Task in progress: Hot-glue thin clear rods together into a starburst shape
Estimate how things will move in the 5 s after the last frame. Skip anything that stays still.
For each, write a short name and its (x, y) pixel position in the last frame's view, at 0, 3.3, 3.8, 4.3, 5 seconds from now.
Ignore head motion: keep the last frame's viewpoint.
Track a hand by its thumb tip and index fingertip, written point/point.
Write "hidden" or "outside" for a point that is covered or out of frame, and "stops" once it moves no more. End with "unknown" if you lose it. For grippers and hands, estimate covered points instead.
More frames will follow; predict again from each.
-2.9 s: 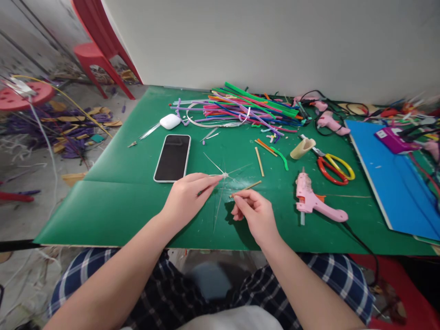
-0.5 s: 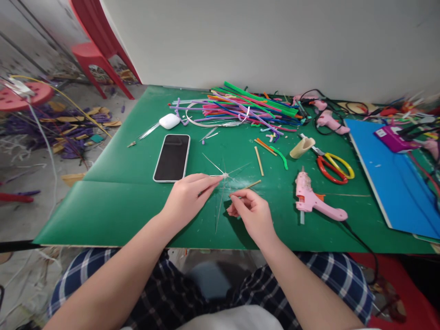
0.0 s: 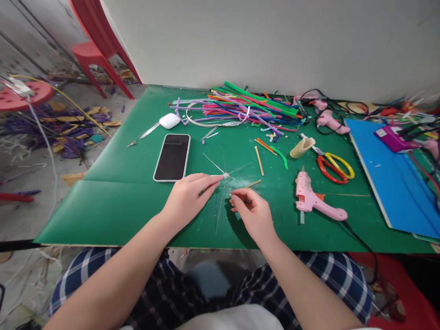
pink hot glue gun: (309, 198) hidden (280, 211) (277, 209) (272, 207)
left hand: (216, 184)/(224, 179) (234, 287)/(231, 283) (221, 289)/(225, 284) stops

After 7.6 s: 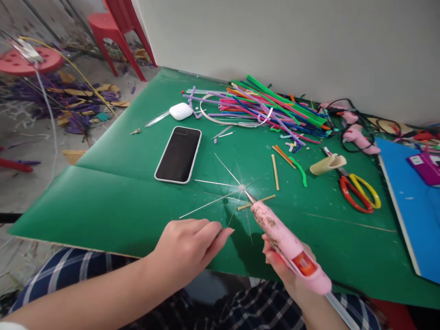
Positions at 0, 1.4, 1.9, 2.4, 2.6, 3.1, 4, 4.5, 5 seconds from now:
left hand: (229, 233)/(219, 240) (229, 228)/(230, 226) stops
right hand: (263, 250)/(262, 241) (258, 250)/(262, 242) (256, 251)/(259, 242) (263, 246)/(264, 244) (265, 246)/(267, 247) (264, 246)/(266, 248) (261, 248)/(263, 246) (266, 248)/(267, 248) (263, 248)/(266, 250)

